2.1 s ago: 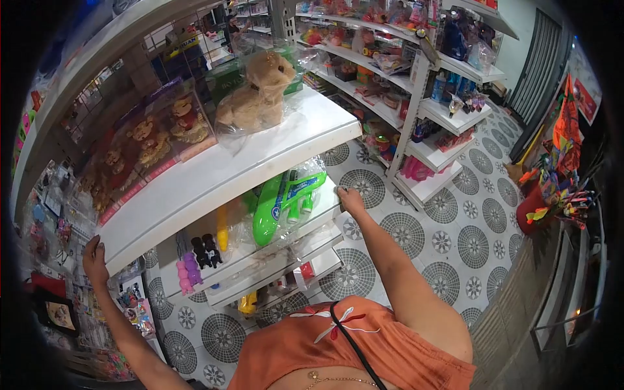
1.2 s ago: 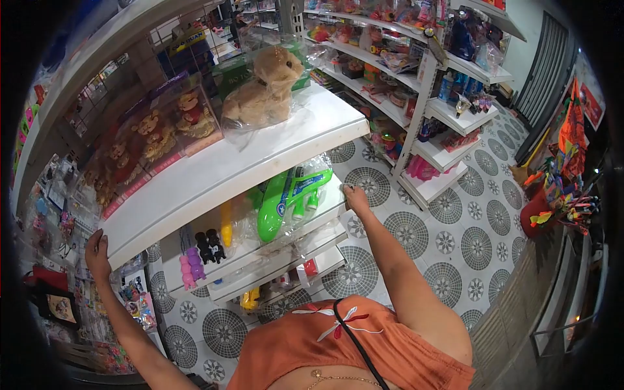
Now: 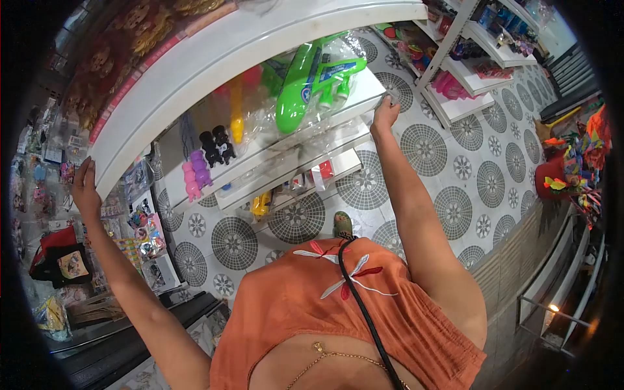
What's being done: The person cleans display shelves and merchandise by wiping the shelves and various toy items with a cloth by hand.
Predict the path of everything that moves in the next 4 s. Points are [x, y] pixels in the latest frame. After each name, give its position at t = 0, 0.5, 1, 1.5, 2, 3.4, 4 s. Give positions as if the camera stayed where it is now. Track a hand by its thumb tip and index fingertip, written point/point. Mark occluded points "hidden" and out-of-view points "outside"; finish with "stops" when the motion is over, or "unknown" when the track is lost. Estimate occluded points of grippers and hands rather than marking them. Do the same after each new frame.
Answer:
gray-green cleaning cloth: [383, 103] [340, 131] [293, 155] [250, 173] [233, 175] [239, 169] [232, 213]
left hand: [90, 165]/[88, 159] [91, 162]/[90, 157] [92, 164]/[89, 157] [90, 165]/[88, 159] [90, 167]/[87, 161] [91, 164]/[88, 156] [82, 189]/[74, 177]
right hand: [389, 96]/[389, 97] [345, 116]/[343, 116] [309, 140]/[296, 134] [257, 163]/[251, 159] [228, 184]/[238, 172] [243, 181]/[243, 172] [228, 224]/[239, 212]

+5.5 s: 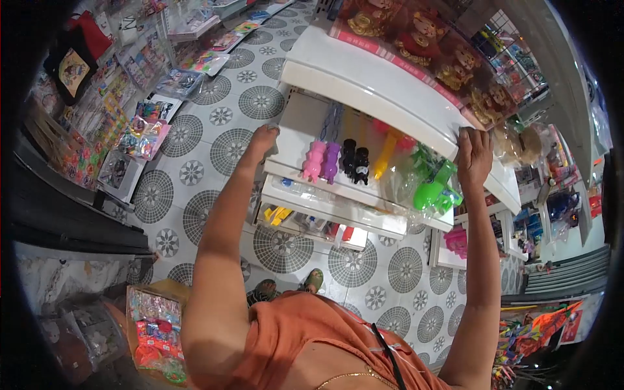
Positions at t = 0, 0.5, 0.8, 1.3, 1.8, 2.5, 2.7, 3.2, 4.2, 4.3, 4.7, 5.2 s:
gray-green cleaning cloth: [272, 142] [278, 138] [281, 135] [288, 130] [277, 218] [247, 289] [239, 287] [234, 297] [390, 353] [383, 379] [368, 386] outside
left hand: [274, 129]/[272, 128] [297, 102]/[297, 98] [295, 127]/[298, 120] [291, 153]/[298, 138] [277, 214]/[281, 198] [249, 263]/[252, 262] [240, 265]/[242, 259] [234, 279]/[236, 279] [329, 297]/[346, 297] [346, 306]/[359, 306] [400, 325]/[401, 329] [367, 292]/[361, 292]
right hand: [465, 134]/[465, 131] [463, 136]/[466, 132] [463, 138]/[467, 137] [464, 140]/[467, 138] [462, 140]/[466, 136] [462, 140]/[465, 133] [462, 153]/[468, 143] [378, 282]/[390, 262] [396, 346]/[401, 341] [391, 374]/[398, 371] outside [362, 389]/outside

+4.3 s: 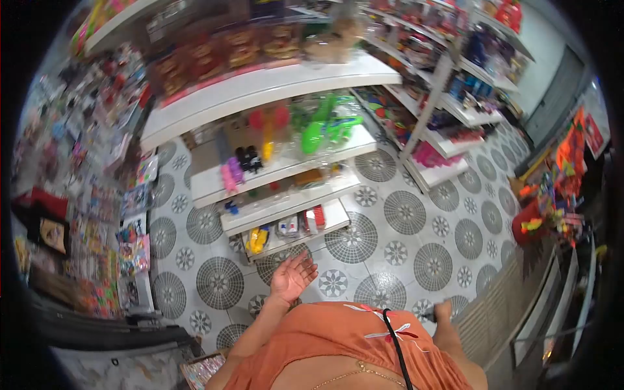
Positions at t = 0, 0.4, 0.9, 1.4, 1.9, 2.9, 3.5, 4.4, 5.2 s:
gray-green cleaning cloth: [432, 314] [429, 330] [425, 347] [455, 280] [482, 241] [510, 187] [522, 110] [504, 80] [499, 74]
left hand: [288, 258]/[306, 254] [375, 251]/[384, 255] [348, 247]/[347, 251] [369, 216]/[366, 220] [434, 169]/[433, 174] [492, 94]/[487, 85] [506, 80]/[502, 65] [498, 76]/[491, 66] [497, 75]/[491, 66]
right hand: [435, 304]/[442, 297] [421, 356]/[422, 357] [431, 338]/[436, 337] [455, 278]/[456, 276] [459, 286]/[458, 289] [511, 186]/[509, 185] [522, 111]/[522, 107] [507, 82]/[503, 77] [501, 77]/[497, 72]

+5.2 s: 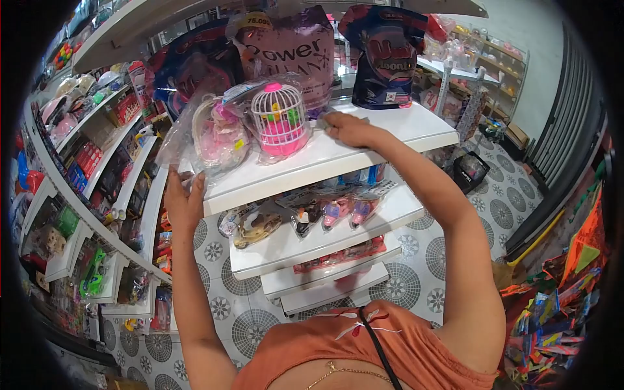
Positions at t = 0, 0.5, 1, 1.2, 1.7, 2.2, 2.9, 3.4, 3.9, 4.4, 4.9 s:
gray-green cleaning cloth: [326, 122] [410, 115] [291, 81] [258, 96] [311, 142] [312, 130] [330, 127] [350, 80] [355, 82] [363, 112] [369, 141]
pink and white toy birdcage in a plastic bag: [281, 119] [281, 119] [281, 119] [281, 119] [281, 119] [277, 117] [295, 114] [318, 120] [339, 140] [335, 135] [300, 106]
left hand: [202, 177]/[174, 164] [194, 176]/[170, 162] [193, 173]/[175, 165] [193, 173]/[176, 166] [177, 185]/[152, 172] [287, 145]/[248, 123] [312, 129]/[262, 114] [330, 145]/[303, 110] [341, 174]/[328, 124] [339, 169]/[322, 122] [301, 124]/[291, 101]
right hand: [328, 129]/[326, 117] [414, 121]/[408, 110] [304, 92]/[291, 72] [278, 112]/[260, 96] [325, 142]/[313, 135] [311, 116]/[304, 106] [322, 114]/[324, 115] [348, 66]/[338, 57] [344, 83]/[343, 78] [346, 109]/[339, 103] [364, 108]/[354, 105]

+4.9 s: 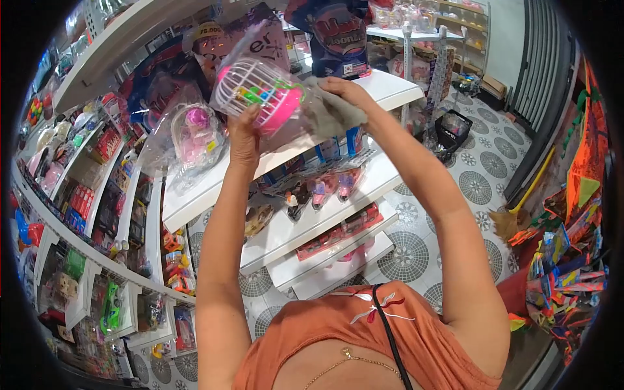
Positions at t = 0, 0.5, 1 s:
gray-green cleaning cloth: [330, 111] [308, 148] [367, 101]
pink and white toy birdcage in a plastic bag: [258, 95] [255, 96] [319, 80]
left hand: [260, 109]/[249, 92] [267, 103]/[243, 92] [329, 85]/[307, 74]
right hand: [317, 82]/[308, 82] [306, 117]/[296, 116] [363, 100]/[366, 95]

